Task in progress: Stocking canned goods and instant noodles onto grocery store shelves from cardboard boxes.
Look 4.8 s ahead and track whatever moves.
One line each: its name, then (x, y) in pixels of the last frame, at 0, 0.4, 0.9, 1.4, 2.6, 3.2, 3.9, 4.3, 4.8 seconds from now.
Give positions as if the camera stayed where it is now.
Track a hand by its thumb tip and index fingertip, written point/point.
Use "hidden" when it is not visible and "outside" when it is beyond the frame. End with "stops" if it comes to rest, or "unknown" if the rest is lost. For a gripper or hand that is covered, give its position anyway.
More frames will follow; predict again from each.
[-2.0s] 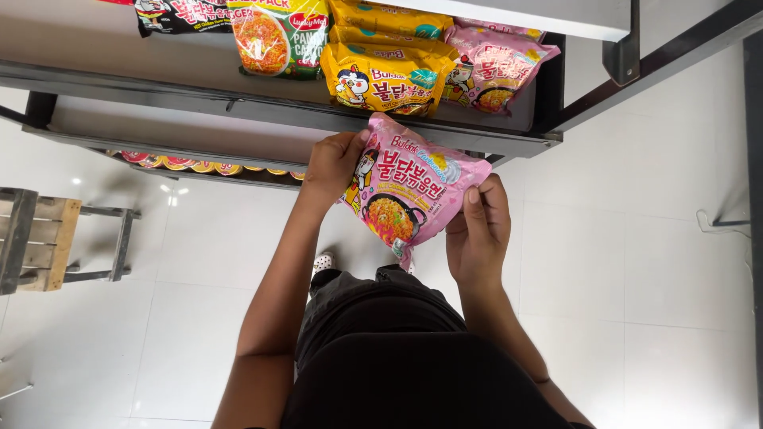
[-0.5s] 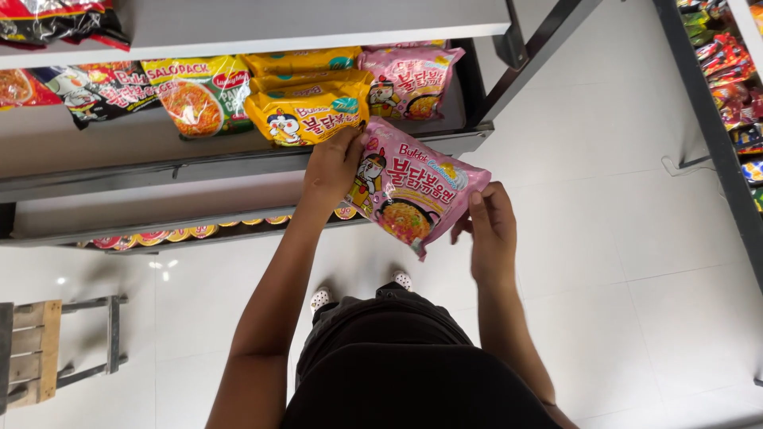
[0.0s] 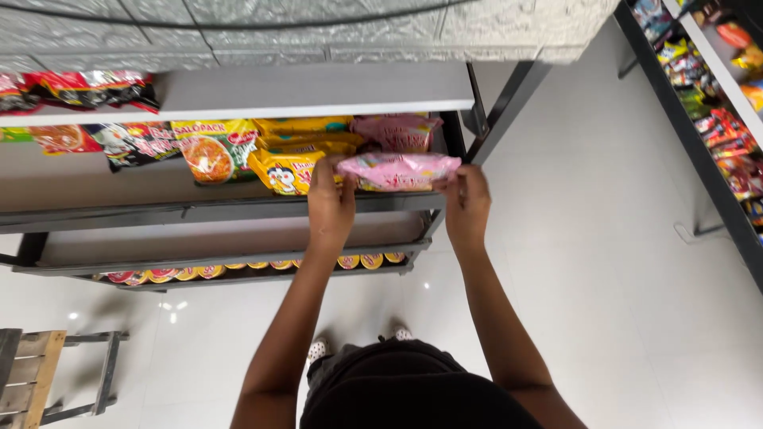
pink Buldak noodle pack: (399, 170) (404, 169) (405, 152) (406, 156) hidden hidden hidden hidden hidden
left hand: (350, 172)/(340, 161) (355, 176)/(346, 167) (388, 198)/(379, 163) (315, 285)/(298, 261) outside outside outside outside outside
right hand: (454, 176)/(453, 175) (420, 200)/(431, 172) (391, 197)/(389, 163) (364, 281)/(353, 255) outside outside outside outside outside

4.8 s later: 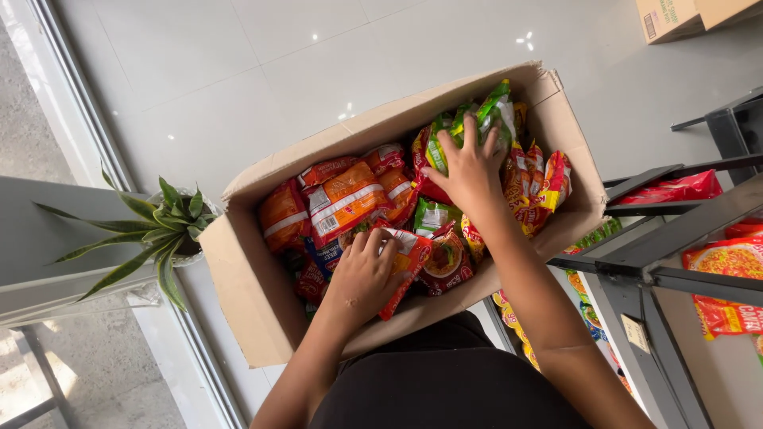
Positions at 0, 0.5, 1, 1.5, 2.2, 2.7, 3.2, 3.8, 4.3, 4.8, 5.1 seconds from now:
bunch of green and yellow noodle packs: (472, 125) (484, 143) (405, 210) (471, 172) (448, 151) stops
orange Sweet & Spicy pancit canton pack: (404, 268) (403, 268) (376, 289) (393, 267) (372, 265) (419, 305) (438, 392) outside outside outside outside
left hand: (408, 274)/(396, 243) (407, 271)/(396, 243) (355, 242)/(341, 213) (387, 247)/(370, 223) (380, 288)/(370, 265) (409, 330)/(407, 295) (448, 428)/(452, 381) outside outside outside outside
right hand: (427, 168)/(443, 130) (490, 186)/(496, 181) (428, 294)/(414, 285) (508, 202)/(517, 195) (555, 190)/(570, 168) (447, 327)/(440, 287) outside/(486, 403) outside outside outside outside

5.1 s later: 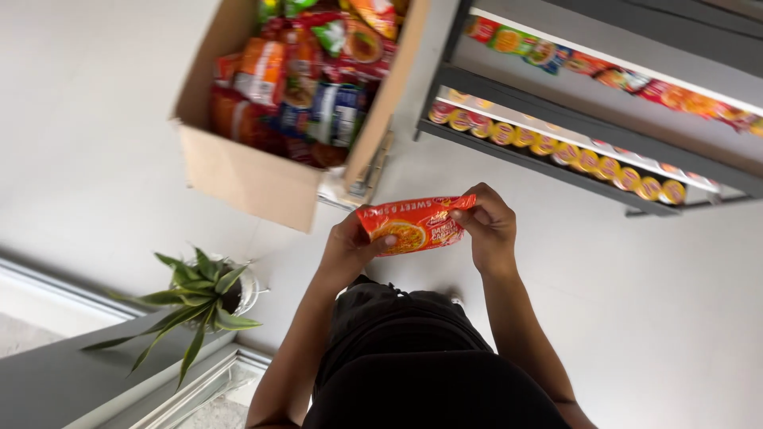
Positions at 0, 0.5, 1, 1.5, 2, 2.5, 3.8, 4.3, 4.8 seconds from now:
orange Sweet & Spicy pancit canton pack: (415, 225) (304, 194) (415, 72) (320, 70) (300, 94) (382, 89) (326, 145) (531, 275) (679, 300)
orange noodle pack with white seam: (261, 70) (261, 70) (261, 70) (262, 63) (268, 75) (241, 114) (278, 102) (278, 102) hidden
left hand: (393, 238)/(388, 218) (281, 215)/(277, 201) (202, 116)/(199, 112) (241, 71)/(225, 38) (289, 66)/(283, 9) (266, 104)/(286, 70) (293, 139)/(307, 123) (508, 258)/(507, 244) (662, 278)/(654, 268)
right hand: (455, 210)/(459, 210) (350, 177)/(349, 169) (455, 41)/(459, 45) (355, 48)/(360, 54) (325, 98)/(328, 94) (415, 86)/(418, 100) (390, 158)/(386, 157) (582, 297)/(583, 296) (718, 325)/(715, 323)

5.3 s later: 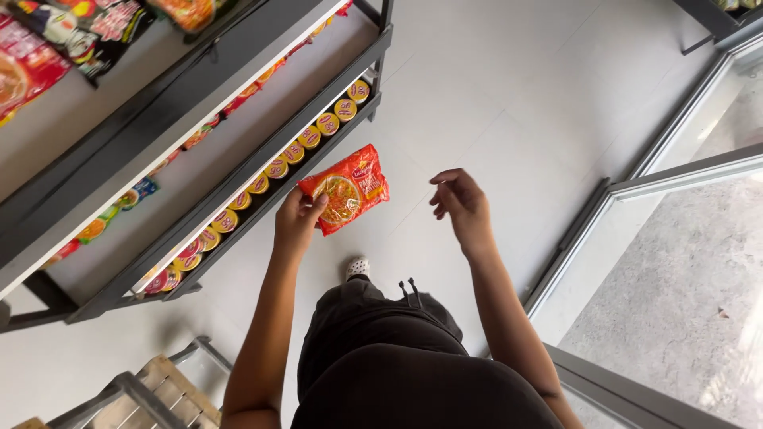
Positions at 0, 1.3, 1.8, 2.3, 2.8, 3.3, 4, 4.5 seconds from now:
orange Sweet & Spicy pancit canton pack: (346, 188) (305, 86) (280, 76) stops
left hand: (325, 196)/(321, 189) (308, 103)/(291, 95) (304, 103)/(295, 99) (329, 124)/(316, 115) (404, 178)/(390, 166) (365, 347)/(349, 345) outside outside
right hand: (445, 184)/(437, 182) (308, 82)/(303, 72) (280, 71)/(277, 59) (333, 110)/(319, 89) (411, 148)/(393, 141) (382, 270)/(374, 280) outside outside

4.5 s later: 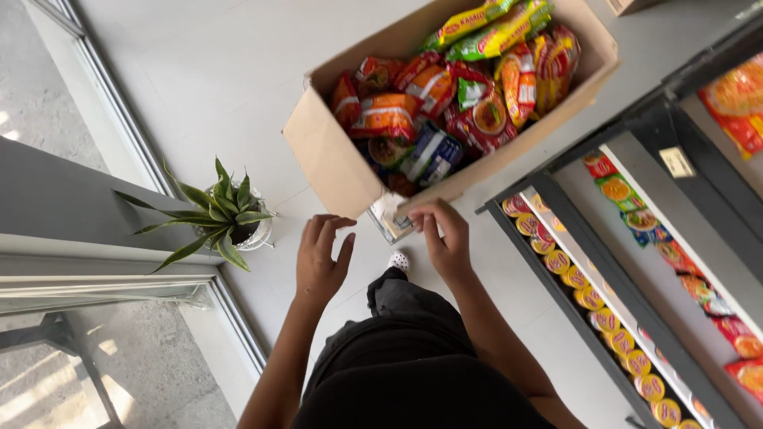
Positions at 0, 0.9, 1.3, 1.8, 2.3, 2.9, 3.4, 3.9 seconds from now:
orange noodle pack with white seam: (384, 116) (369, 109) (363, 107) (376, 110) (376, 110) hidden hidden hidden
red pancit canton pack: (345, 101) (348, 98) (294, 71) (358, 119) (443, 269) (498, 422) outside outside
red pancit canton pack: hidden hidden hidden (391, 103) (489, 326) outside outside outside
left hand: (353, 235)/(351, 223) (329, 88)/(328, 82) (262, 44)/(264, 41) (357, 98)/(372, 96) (453, 292)/(473, 268) outside outside outside
right hand: (424, 213)/(415, 215) (400, 44)/(394, 53) (350, 90)/(361, 88) (366, 134)/(370, 123) (454, 355)/(453, 348) outside outside outside

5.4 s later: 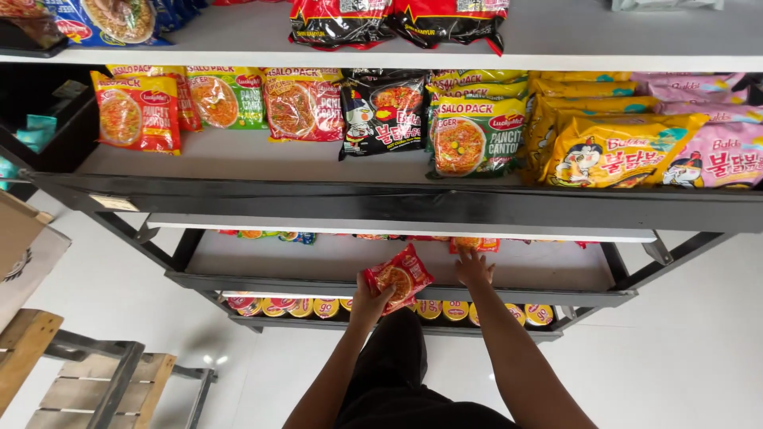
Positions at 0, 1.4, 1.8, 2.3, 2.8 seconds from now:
red pancit canton pack: (387, 284) (365, 281) (370, 277) (372, 282) (417, 260)
red pancit canton pack: (405, 274) (418, 253) (421, 256) (415, 251) (428, 243)
left hand: (392, 286)/(371, 273) (363, 277)/(344, 276) (366, 273)/(349, 270) (369, 279)/(352, 274) (411, 257)/(404, 247)
right hand: (456, 261)/(458, 241) (417, 261)/(425, 234) (419, 269)/(429, 251) (420, 255)/(424, 251) (449, 257)/(454, 252)

